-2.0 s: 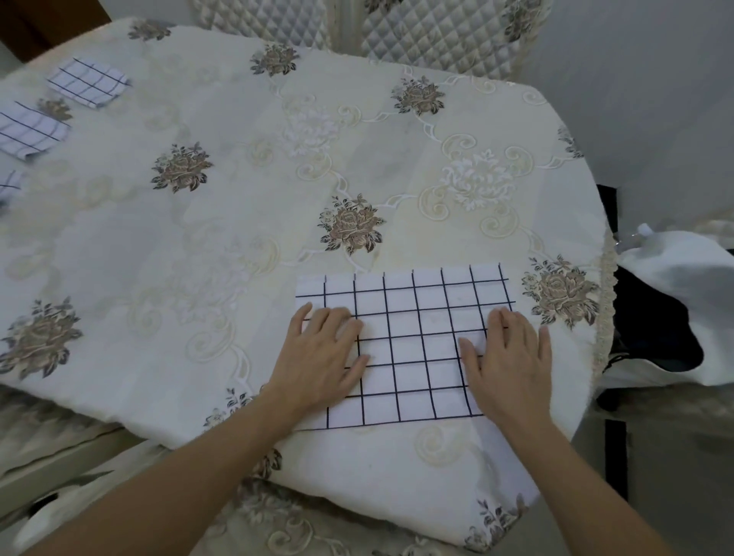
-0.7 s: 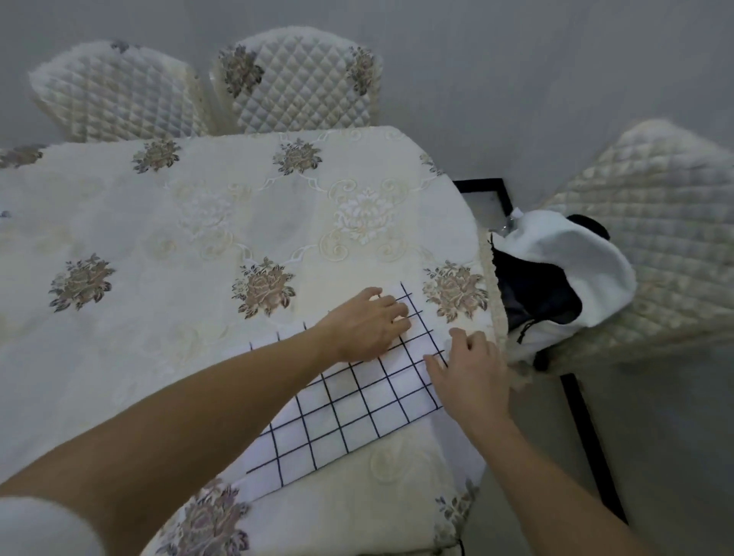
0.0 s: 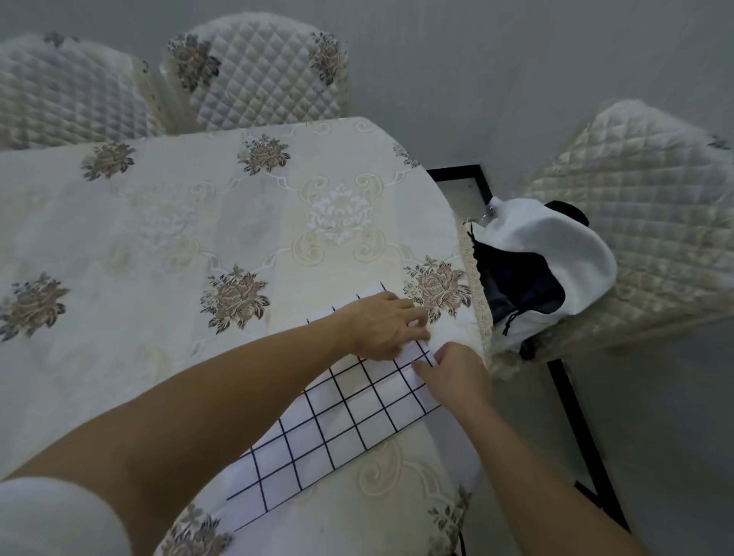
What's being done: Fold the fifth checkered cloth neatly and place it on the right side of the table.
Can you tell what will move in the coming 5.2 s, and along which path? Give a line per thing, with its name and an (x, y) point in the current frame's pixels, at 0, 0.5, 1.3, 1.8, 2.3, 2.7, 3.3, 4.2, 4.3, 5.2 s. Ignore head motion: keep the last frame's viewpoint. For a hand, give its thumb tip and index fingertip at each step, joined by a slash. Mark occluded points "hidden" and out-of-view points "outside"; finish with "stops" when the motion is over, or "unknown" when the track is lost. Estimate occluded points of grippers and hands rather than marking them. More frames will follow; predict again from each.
white checkered cloth: (327, 404) (356, 399) (365, 375) (363, 376) (352, 400) (328, 431) (328, 412) (333, 421) (334, 419) (340, 416)
left hand: (398, 349)/(422, 335) (406, 305)/(411, 301) (398, 381)/(418, 370) (403, 422)/(422, 394) (407, 434)/(421, 392) (298, 520)/(304, 464) (290, 531)/(297, 463) (289, 440)/(292, 424) (319, 422)/(333, 391) (333, 416)/(346, 361)
right hand: (416, 362)/(439, 373) (440, 319)/(450, 320) (447, 294)/(447, 289) (434, 289)/(437, 293) (400, 335)/(395, 330) (370, 396)/(363, 387) (334, 471)/(330, 463) (324, 483)/(330, 477) (327, 477)/(333, 472) (364, 428)/(411, 393)

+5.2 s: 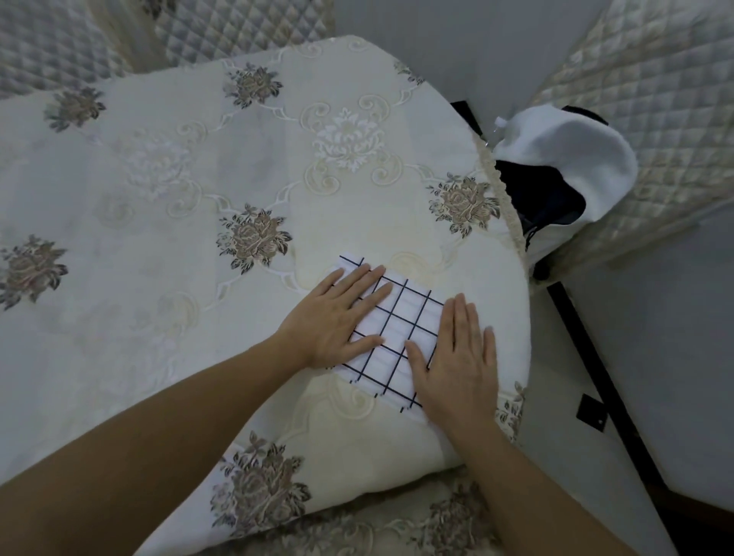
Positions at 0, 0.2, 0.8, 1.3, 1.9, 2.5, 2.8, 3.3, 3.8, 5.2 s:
white checkered cloth: (388, 335) (389, 334) (380, 341) (381, 338) (385, 338) (389, 337) (384, 340) (395, 339) (390, 331) (371, 301)
left hand: (380, 336)/(385, 282) (388, 319)/(385, 286) (411, 337)/(417, 288) (412, 341)/(417, 290) (405, 338)/(414, 289) (363, 310)/(360, 264) (327, 295)/(309, 256) (315, 309)/(296, 296) (329, 313)/(301, 299) (410, 309)/(405, 271)
right hand: (414, 343)/(455, 304) (421, 336)/(471, 305) (476, 362)/(460, 313) (458, 354)/(452, 343) (385, 319)/(419, 285) (419, 359)/(469, 321) (417, 353)/(463, 312) (361, 288)/(341, 268) (335, 294)/(312, 275) (323, 250)/(320, 249)

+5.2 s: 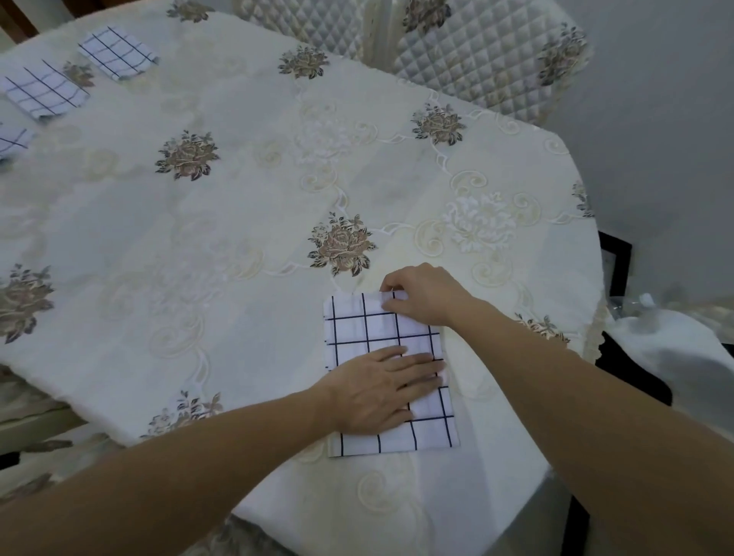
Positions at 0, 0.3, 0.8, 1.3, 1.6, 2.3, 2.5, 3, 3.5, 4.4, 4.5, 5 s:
white checkered cloth: (388, 373) (388, 378) (387, 400) (373, 414) (387, 408) (396, 412) (397, 409) (392, 411) (385, 412) (390, 412) (387, 412) (396, 416)
left hand: (414, 408)/(437, 373) (414, 409)/(437, 373) (394, 452)/(399, 410) (338, 534)/(353, 454) (339, 535)/(352, 457) (381, 421)/(386, 375) (385, 417)/(385, 365) (386, 420)/(388, 367) (383, 421)/(385, 367) (357, 429)/(351, 370) (351, 431)/(342, 368) (346, 430)/(353, 415)
right hand: (384, 300)/(383, 296) (375, 304)/(374, 307) (382, 345)/(379, 347) (398, 414)/(395, 418) (404, 441)/(399, 435) (405, 441)/(398, 440) (403, 442)/(396, 437) (385, 419)/(386, 416) (382, 408)/(406, 359) (414, 414)/(448, 365) (411, 416)/(446, 365) (405, 383)/(419, 366)

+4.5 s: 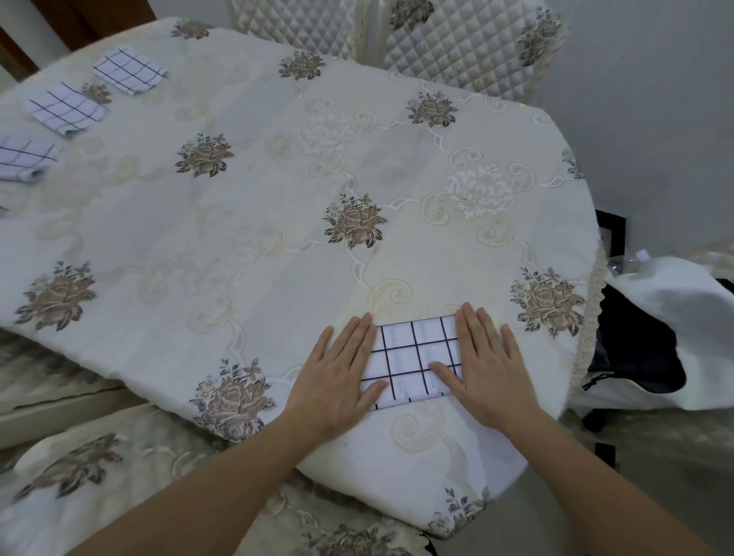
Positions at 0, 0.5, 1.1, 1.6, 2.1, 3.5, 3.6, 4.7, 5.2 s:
white checkered cloth: (413, 361) (422, 363) (420, 368) (323, 312) (92, 385) outside outside outside outside
left hand: (382, 379)/(367, 326) (377, 379)/(382, 366) (362, 366)/(370, 344) (255, 285)/(309, 318) outside/(50, 409) unknown
right hand: (436, 361)/(463, 317) (427, 333)/(438, 319) (420, 346)/(421, 355) (344, 287)/(327, 275) (104, 325)/(98, 343) outside outside outside outside

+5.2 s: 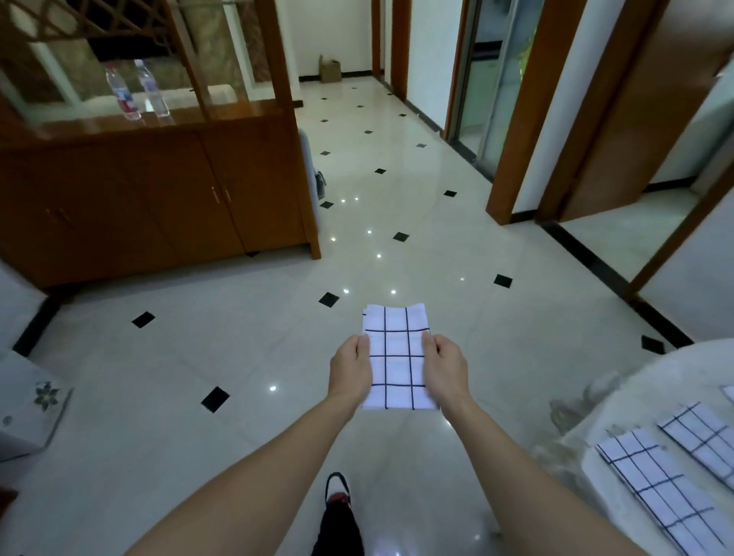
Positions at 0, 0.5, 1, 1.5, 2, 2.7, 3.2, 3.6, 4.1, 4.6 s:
white checkered cloth: (397, 357) (430, 252) (493, 227) (575, 190) (637, 196) outside outside outside outside outside
left hand: (362, 338)/(366, 361) (409, 238)/(407, 254) (477, 213)/(471, 227) (562, 175)/(557, 184) (628, 180)/(621, 188) outside outside outside outside outside
right hand: (428, 335)/(429, 361) (457, 244)/(453, 259) (520, 223)/(513, 233) (602, 188)/(588, 199) (666, 195)/(649, 204) outside outside outside outside outside

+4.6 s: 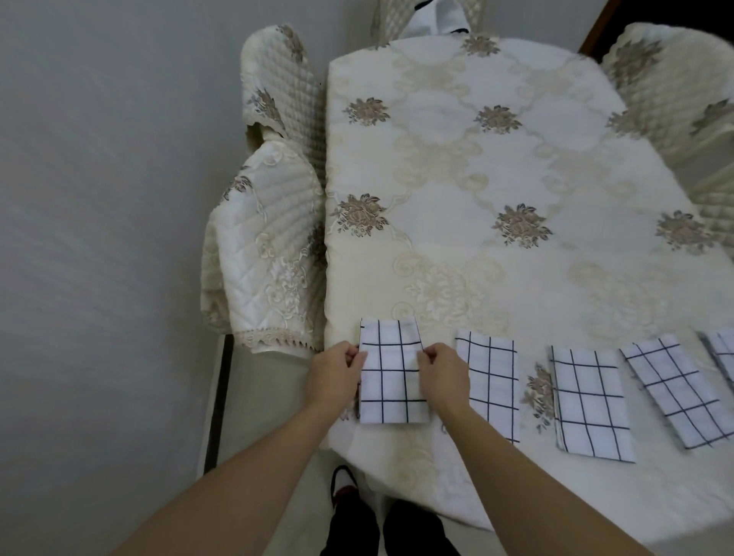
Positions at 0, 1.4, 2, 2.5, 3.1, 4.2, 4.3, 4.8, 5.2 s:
left hand: (362, 352)/(359, 364) (378, 430)/(382, 391) (383, 429)/(383, 391) (459, 445)/(459, 401) (465, 437)/(475, 409) (474, 429)/(478, 406) (475, 434)/(477, 407) (529, 431)/(527, 403) (594, 473)/(601, 435)
right hand: (425, 352)/(421, 362) (429, 424)/(431, 393) (429, 421)/(430, 385) (497, 445)/(498, 396) (522, 445)/(505, 409) (523, 447)/(510, 399) (523, 445)/(510, 399) (586, 430)/(578, 390) (644, 478)/(628, 423)

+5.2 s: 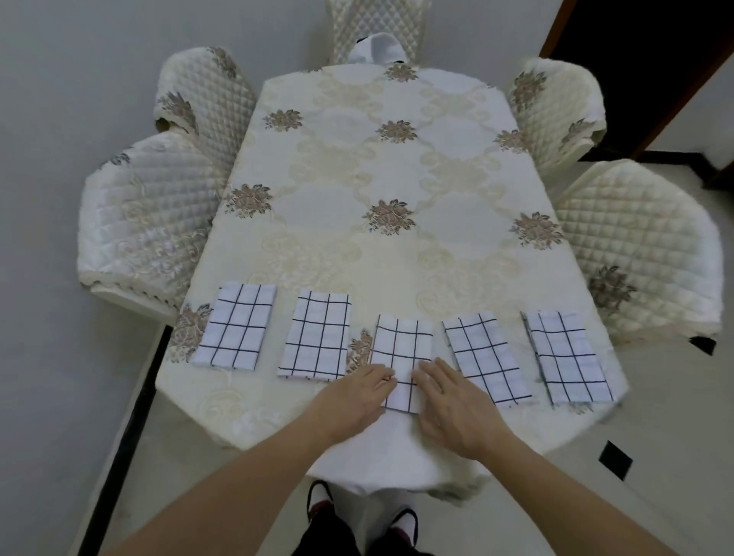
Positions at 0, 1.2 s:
white checkered cloth: (401, 361) (398, 339)
left hand: (381, 421)/(390, 386) (376, 392)/(384, 376)
right hand: (424, 427)/(422, 380) (440, 412)/(427, 374)

